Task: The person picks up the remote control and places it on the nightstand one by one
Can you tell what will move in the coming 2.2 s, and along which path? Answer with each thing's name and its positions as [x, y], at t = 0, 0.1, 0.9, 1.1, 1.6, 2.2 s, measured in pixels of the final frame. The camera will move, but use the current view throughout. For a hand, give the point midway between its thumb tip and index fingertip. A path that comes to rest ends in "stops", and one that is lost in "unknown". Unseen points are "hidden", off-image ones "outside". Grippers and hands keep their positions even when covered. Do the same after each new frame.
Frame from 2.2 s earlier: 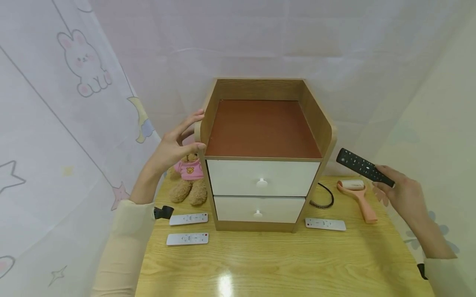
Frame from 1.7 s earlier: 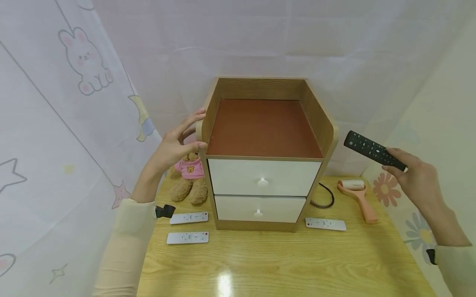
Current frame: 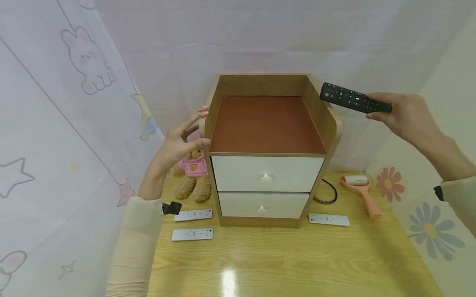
black remote control: [356, 100] [354, 99] [332, 91] [326, 88] [310, 87] [291, 90]
right hand: [361, 107] [360, 105] [341, 94] [335, 91] [319, 89] [302, 89]

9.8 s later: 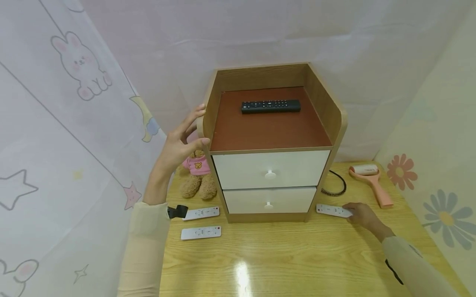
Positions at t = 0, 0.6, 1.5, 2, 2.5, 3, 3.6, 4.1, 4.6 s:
white remote control: [336, 211] [337, 212] [344, 202] [352, 187] [363, 170] [367, 162] [374, 144] [378, 132] [383, 112]
right hand: [340, 214] [341, 216] [348, 207] [358, 194] [370, 179] [373, 171] [381, 154] [387, 142] [393, 124]

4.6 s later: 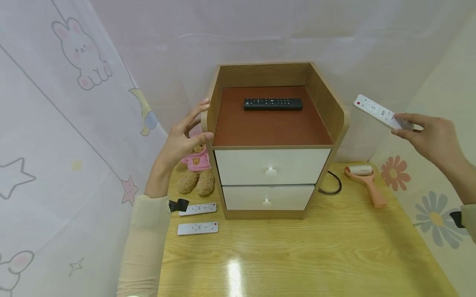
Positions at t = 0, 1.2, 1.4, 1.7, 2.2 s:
white remote control: [382, 114] [352, 89] [342, 88] [331, 85] [315, 85]
right hand: [392, 125] [363, 98] [353, 95] [342, 92] [325, 90]

